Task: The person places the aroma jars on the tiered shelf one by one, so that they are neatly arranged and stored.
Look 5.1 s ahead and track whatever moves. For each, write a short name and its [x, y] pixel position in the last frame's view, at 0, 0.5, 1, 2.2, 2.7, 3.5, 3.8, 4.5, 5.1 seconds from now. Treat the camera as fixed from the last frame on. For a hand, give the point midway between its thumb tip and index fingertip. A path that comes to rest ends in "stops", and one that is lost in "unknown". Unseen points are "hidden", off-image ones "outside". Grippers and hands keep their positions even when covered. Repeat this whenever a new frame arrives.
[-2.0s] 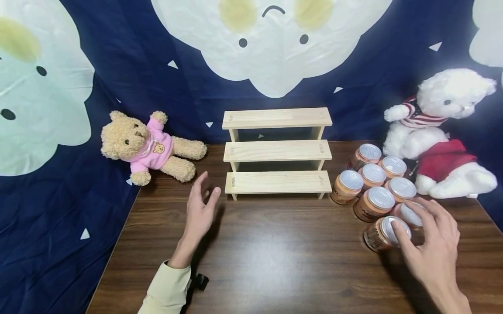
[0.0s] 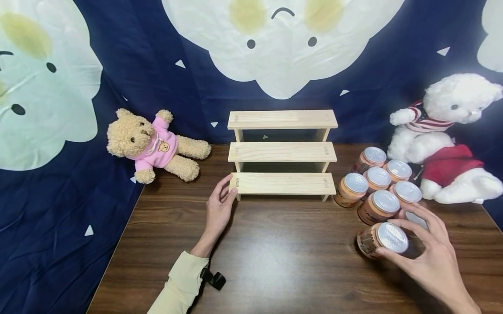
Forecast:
orange aroma jar with silver lid: [382, 241] [372, 232] [356, 215] [314, 169] [297, 149] [275, 125] [270, 116] [260, 110] [253, 105]
right hand: [380, 239] [369, 232] [352, 211] [305, 154] [286, 133] [262, 109] [258, 99] [247, 93] [241, 88]

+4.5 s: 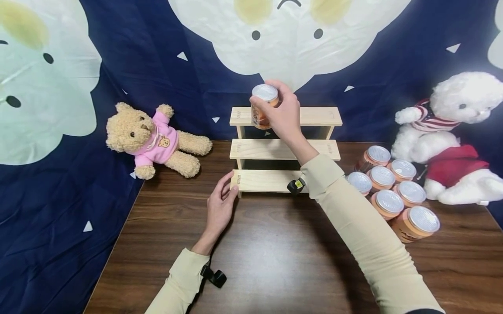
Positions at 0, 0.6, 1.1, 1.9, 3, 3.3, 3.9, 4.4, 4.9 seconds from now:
orange aroma jar with silver lid: [264, 106] [257, 102] stops
right hand: [251, 89] [244, 83] [241, 81] [251, 81] [277, 134] [291, 148] [325, 172] [355, 192] [387, 201]

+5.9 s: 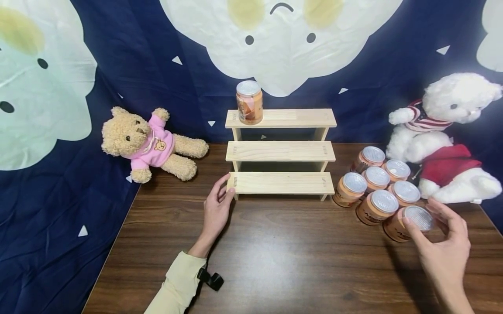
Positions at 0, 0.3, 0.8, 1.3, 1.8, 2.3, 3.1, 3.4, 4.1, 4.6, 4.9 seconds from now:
orange aroma jar with silver lid: [408, 224] [408, 224] [408, 224] [408, 224] [408, 225] [415, 226] [424, 216] [406, 210] [369, 193] [347, 178] [337, 164]
right hand: [415, 210] [415, 214] [410, 216] [409, 216] [409, 217] [416, 218] [428, 205] [408, 200] [367, 179] [344, 161] [332, 149]

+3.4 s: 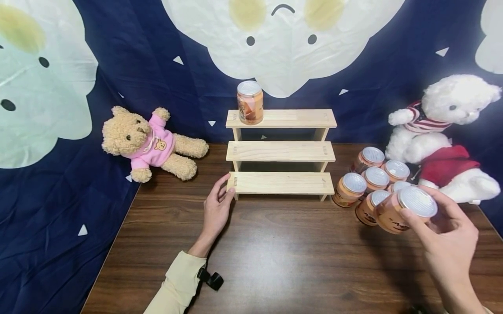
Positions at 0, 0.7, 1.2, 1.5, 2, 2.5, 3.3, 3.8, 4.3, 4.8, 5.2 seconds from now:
orange aroma jar with silver lid: [406, 209] [369, 193] [348, 178] [338, 164] [316, 147] [308, 132] [297, 113] [292, 109] [290, 105] stops
right hand: [408, 200] [367, 179] [345, 161] [332, 150] [309, 130] [300, 115] [290, 95] [285, 92] [284, 89] stops

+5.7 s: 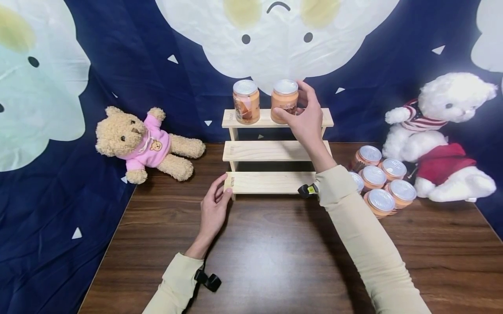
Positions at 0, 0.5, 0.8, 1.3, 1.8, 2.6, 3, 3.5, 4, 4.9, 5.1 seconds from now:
orange aroma jar with silver lid: [378, 205] [378, 205] [378, 205] [378, 205] [378, 205] [378, 205] [378, 205] [378, 205] [378, 205] [373, 211] [371, 216]
right hand: [280, 93] [283, 102] [285, 109] [290, 131] [313, 141] [364, 166] [386, 179] [395, 192] [382, 203] [376, 210] [374, 215]

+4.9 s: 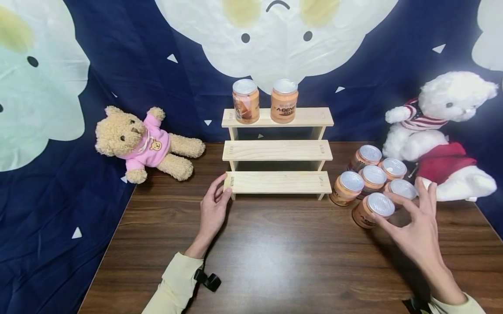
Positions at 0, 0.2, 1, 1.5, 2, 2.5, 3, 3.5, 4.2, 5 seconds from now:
orange aroma jar with silver lid: [373, 210] [371, 215] [367, 223] [366, 222] [374, 217] [380, 193] [370, 167] [357, 142] [341, 116] [331, 107]
right hand: [376, 210] [374, 214] [368, 219] [366, 216] [374, 209] [381, 183] [369, 154] [357, 126] [338, 98] [325, 90]

